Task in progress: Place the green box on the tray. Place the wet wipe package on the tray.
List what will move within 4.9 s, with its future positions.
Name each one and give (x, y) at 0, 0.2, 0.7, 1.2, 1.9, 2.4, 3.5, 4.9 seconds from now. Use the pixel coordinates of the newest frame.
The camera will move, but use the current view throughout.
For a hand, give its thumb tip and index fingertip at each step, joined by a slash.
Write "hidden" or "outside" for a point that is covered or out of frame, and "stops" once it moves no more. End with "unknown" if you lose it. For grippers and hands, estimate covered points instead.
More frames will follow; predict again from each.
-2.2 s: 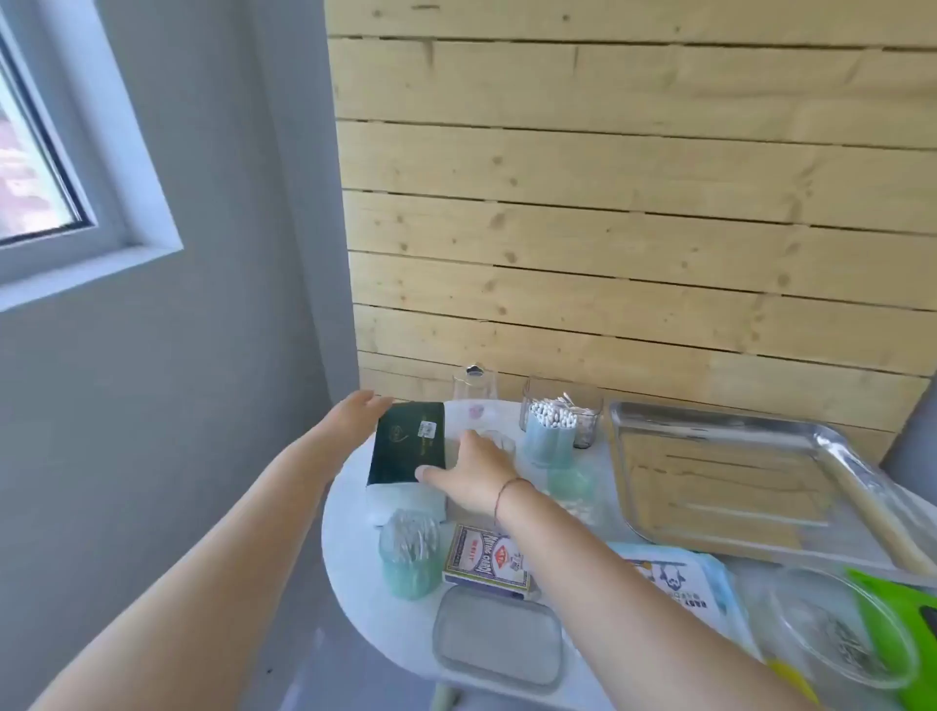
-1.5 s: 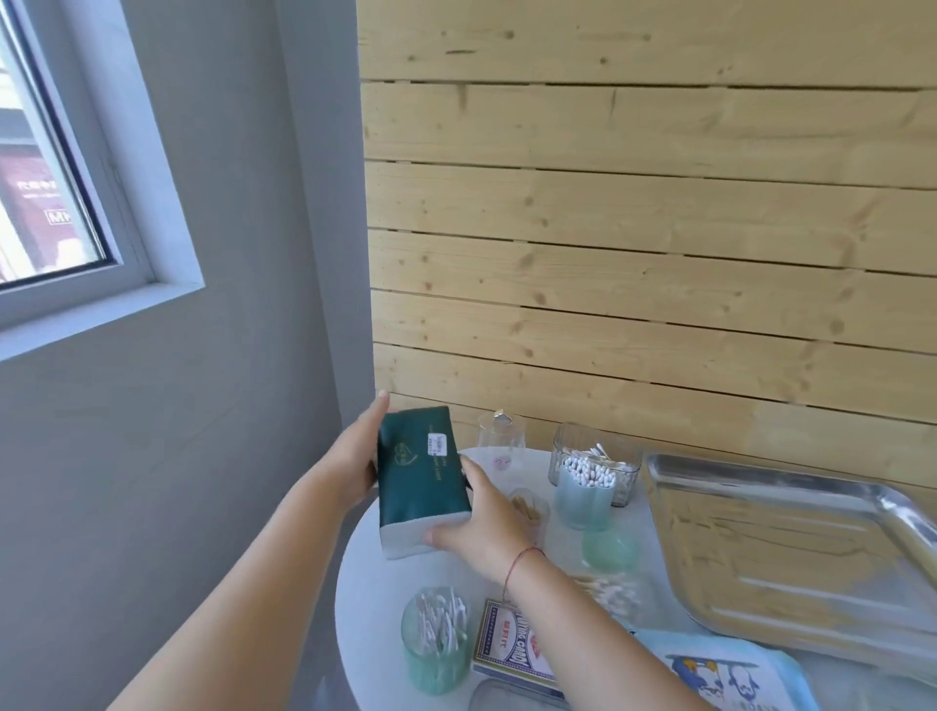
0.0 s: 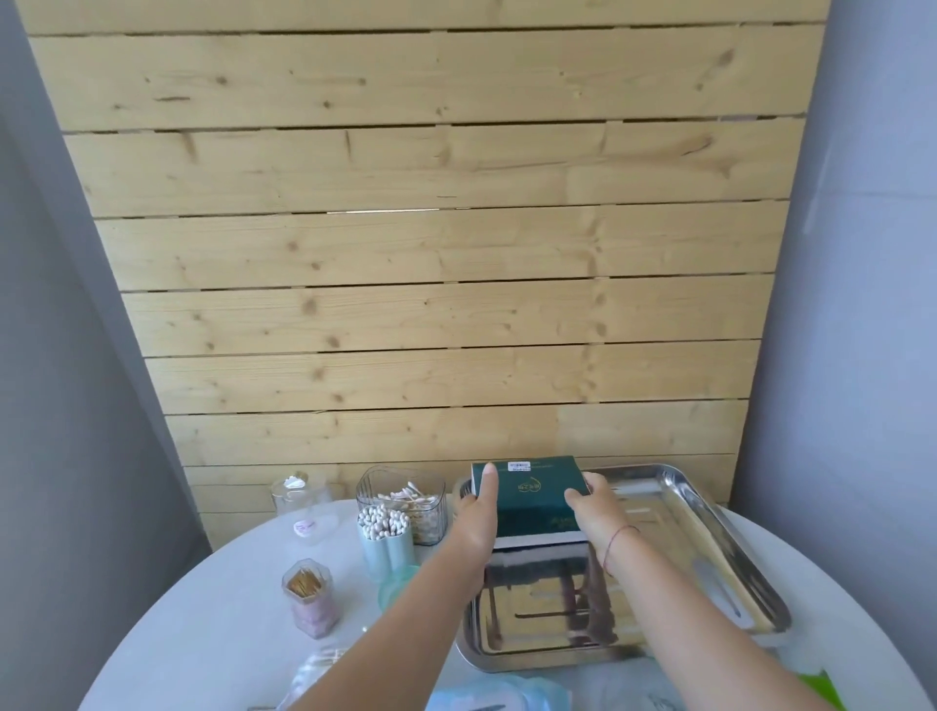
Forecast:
blue and white wet wipe pack: (498, 696) (498, 696) (498, 696) (498, 696) outside outside (557, 585) (559, 634)
bright green wet wipe pack: (820, 688) (820, 688) (820, 688) (820, 688) (820, 688) (820, 688) (820, 688) outside
left hand: (490, 459)/(475, 477) (494, 471)/(475, 496) (387, 492)/(397, 490) (256, 572)/(273, 561) outside/(432, 665) outside/(442, 632) (561, 638)/(536, 557) outside
right hand: (571, 488)/(571, 476) (567, 487)/(576, 476) (450, 463)/(461, 428) (414, 551)/(412, 513) outside/(429, 672) outside/(439, 675) (594, 567)/(611, 552) (804, 708)/outside

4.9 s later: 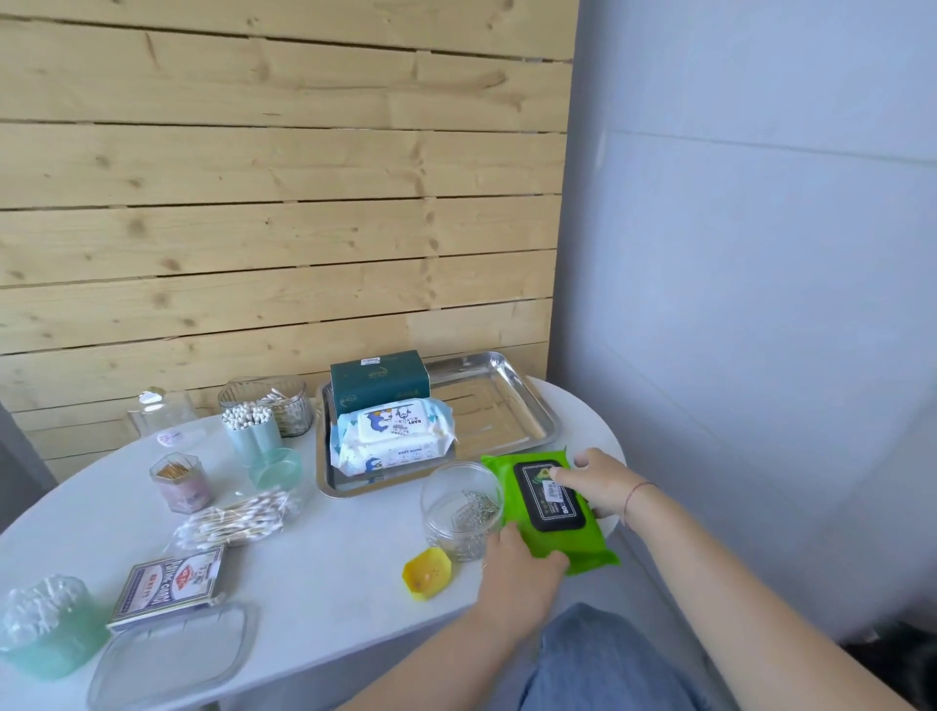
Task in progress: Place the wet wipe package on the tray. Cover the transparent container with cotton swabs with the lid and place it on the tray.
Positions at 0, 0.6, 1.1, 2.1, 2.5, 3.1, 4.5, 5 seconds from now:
bright green wet wipe pack: (549, 506) (575, 518) (465, 397) (387, 412) stops
clear rectangular cotton swab container: (269, 406) (269, 406) (269, 406) (269, 406) (269, 406) (269, 406) (261, 511) (319, 548)
clear rectangular lid: (173, 655) (173, 655) (173, 655) (173, 655) (173, 655) (173, 655) (173, 655) (155, 664)
left hand: (576, 555)/(547, 535) (580, 511)/(598, 522) (463, 369)/(463, 389) (342, 418)/(343, 430) (289, 431)/(293, 433) (125, 471)/(125, 450) (245, 534)/(214, 464) (237, 663)/(233, 629)
right hand: (548, 468)/(576, 474) (568, 484)/(569, 507) (474, 358)/(503, 348) (421, 399)/(425, 407) (427, 365)/(444, 358) (274, 420)/(271, 397) (307, 521)/(291, 447) (359, 561)/(349, 489)

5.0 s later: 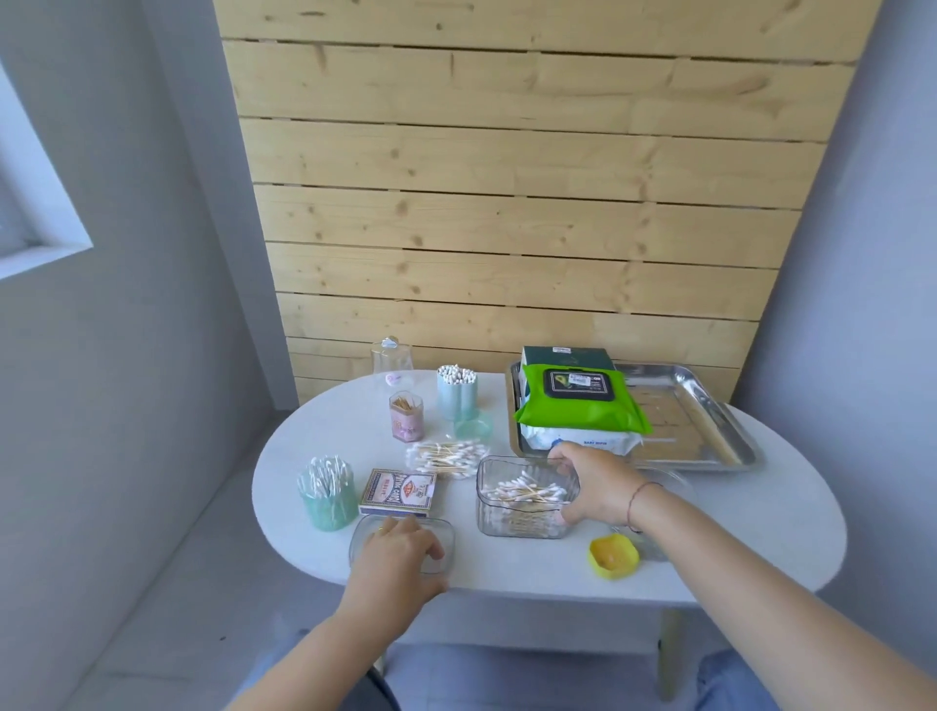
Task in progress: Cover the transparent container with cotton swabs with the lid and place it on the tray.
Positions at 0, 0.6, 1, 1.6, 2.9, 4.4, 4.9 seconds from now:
clear rectangular cotton swab container: (524, 498) (521, 510) (521, 510) (521, 510) (529, 487) (650, 373) (647, 379)
clear rectangular lid: (401, 544) (428, 501) (504, 415) (515, 465) (523, 465) (651, 359) (647, 359)
left hand: (449, 568)/(444, 541) (465, 526)/(463, 537) (488, 410)/(501, 421) (487, 451)/(499, 454) (507, 498)/(506, 453) (642, 337)/(609, 352) (609, 386)/(609, 386)
right hand: (555, 522)/(547, 457) (491, 508)/(489, 396) (502, 471)/(508, 380) (518, 504)/(510, 432) (544, 511)/(547, 438) (657, 385)/(681, 342) (635, 428)/(650, 377)

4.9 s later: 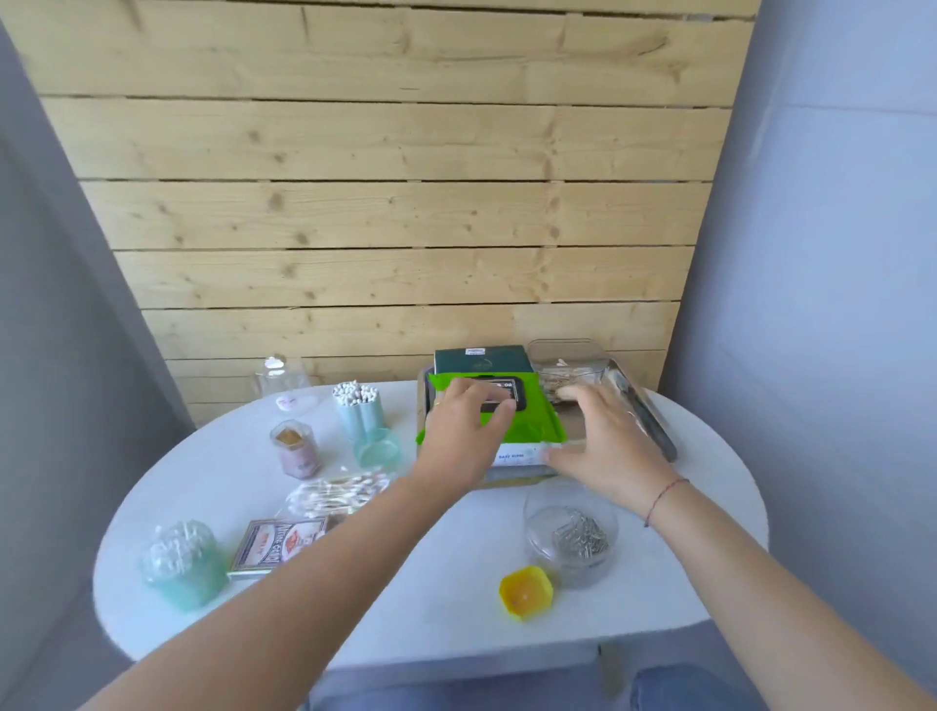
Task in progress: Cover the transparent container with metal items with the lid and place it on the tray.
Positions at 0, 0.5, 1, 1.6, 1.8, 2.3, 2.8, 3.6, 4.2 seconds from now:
clear round container of metal items: (571, 532) (560, 531) (441, 502) (384, 551) (387, 556) (398, 557) (403, 568) (487, 506) (641, 512)
left hand: (508, 402)/(511, 401) (506, 563)/(496, 504) (461, 555)/(401, 471) (408, 606)/(342, 530) (411, 610)/(346, 532) (423, 612)/(355, 533) (426, 614)/(355, 543) (514, 559)/(446, 476) (686, 555)/(614, 471)
right hand: (540, 447)/(555, 385) (524, 569)/(560, 462) (409, 546)/(444, 430) (345, 604)/(382, 487) (345, 606)/(382, 489) (358, 605)/(391, 487) (502, 528)/(509, 483) (678, 508)/(696, 484) (676, 506)/(728, 447)

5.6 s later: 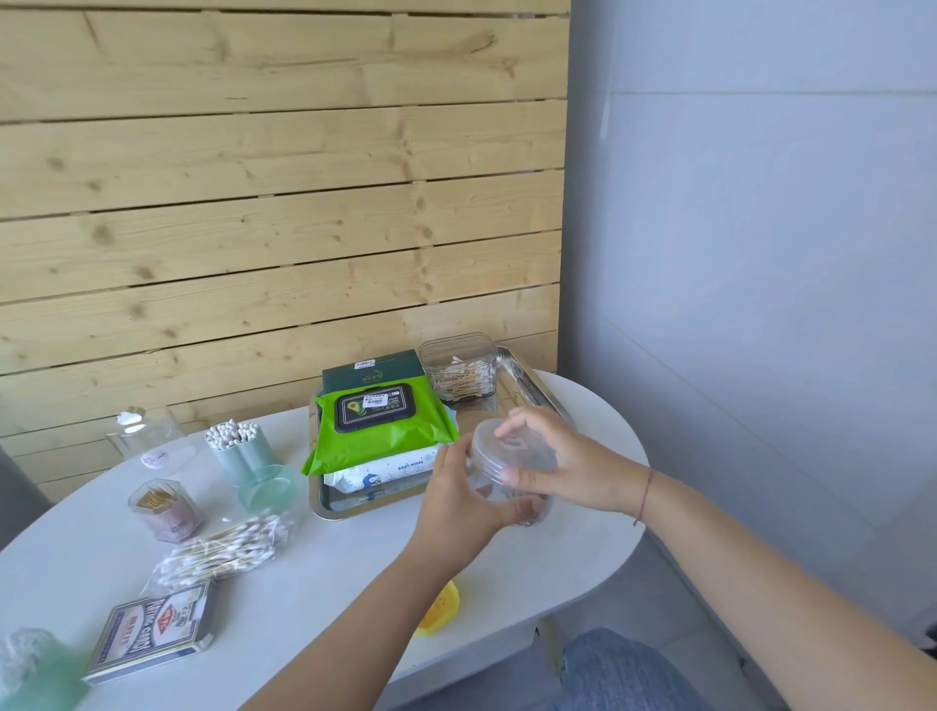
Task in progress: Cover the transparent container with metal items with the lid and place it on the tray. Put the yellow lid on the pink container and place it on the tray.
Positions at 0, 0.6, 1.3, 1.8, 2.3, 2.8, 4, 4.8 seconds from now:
clear round container of metal items: (511, 476) (490, 453) (489, 470) (500, 419) (509, 410) (499, 406) stops
clear round lid: (512, 449) (493, 421) (485, 418) (504, 392) (505, 386) (498, 383) stops
yellow lid with pink flower: (438, 605) (438, 605) (438, 605) (438, 605) (438, 605) (438, 605) (383, 584) (175, 493)
left hand: (539, 506)/(496, 434) (445, 405)/(502, 401) (459, 424)/(478, 409) (524, 437)/(464, 394) (518, 422)/(495, 409) (521, 416)/(510, 401) (264, 607)/(284, 563) (130, 533)/(156, 462)
right hand: (497, 472)/(493, 436) (459, 453)/(468, 375) (453, 416)/(469, 386) (488, 372)/(523, 359) (524, 393)/(522, 388) (519, 378)/(519, 368) (385, 614)/(373, 580) (207, 499)/(199, 496)

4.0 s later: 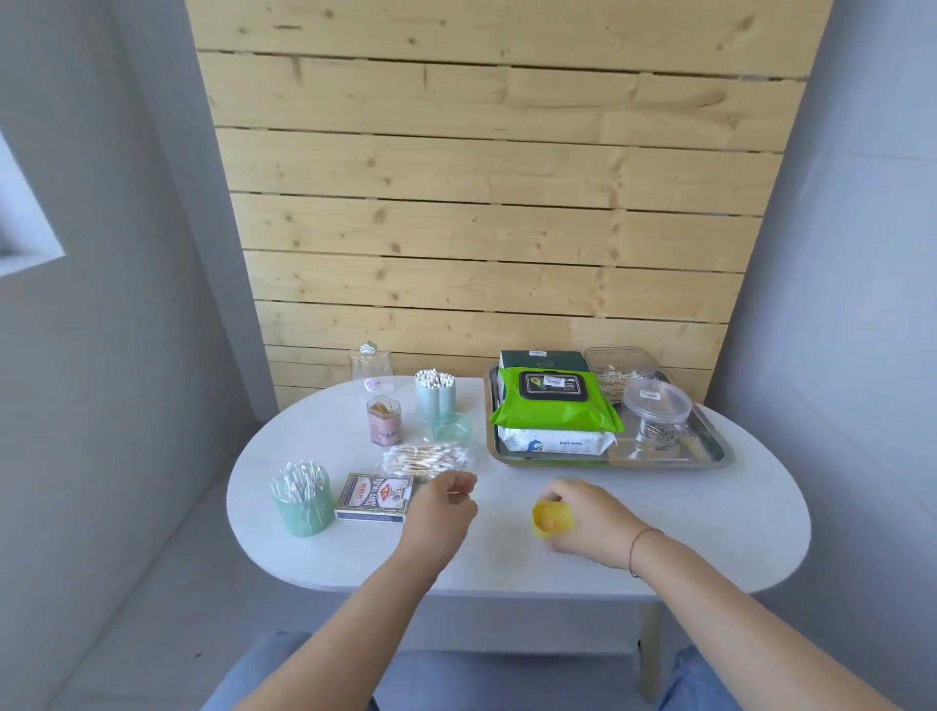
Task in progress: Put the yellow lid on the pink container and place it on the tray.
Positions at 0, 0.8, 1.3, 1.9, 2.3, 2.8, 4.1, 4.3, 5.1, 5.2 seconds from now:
yellow lid with pink flower: (552, 517) (403, 407) (391, 366) (466, 357) (499, 374) (507, 369) (538, 384) (578, 389) (639, 405) (638, 402)
pink toothpick container: (384, 421) (384, 421) (389, 395) (460, 400) (492, 416) (504, 414) (537, 409) (579, 419) hidden hidden
left hand: (462, 502)/(476, 478) (360, 428)/(377, 385) (399, 402)/(400, 384) (472, 407)/(475, 387) (506, 420)/(502, 410) (512, 421)/(515, 403) (535, 370)/(543, 394) (569, 374)/(580, 399) (629, 401)/(642, 416) (628, 396)/(637, 413)
right hand: (546, 543)/(541, 514) (416, 419)/(416, 414) (388, 377)/(377, 354) (464, 370)/(447, 341) (501, 390)/(477, 359) (504, 385)/(488, 362) (535, 367)/(524, 383) (565, 407)/(564, 397) (630, 420)/(631, 434) (632, 423)/(626, 429)

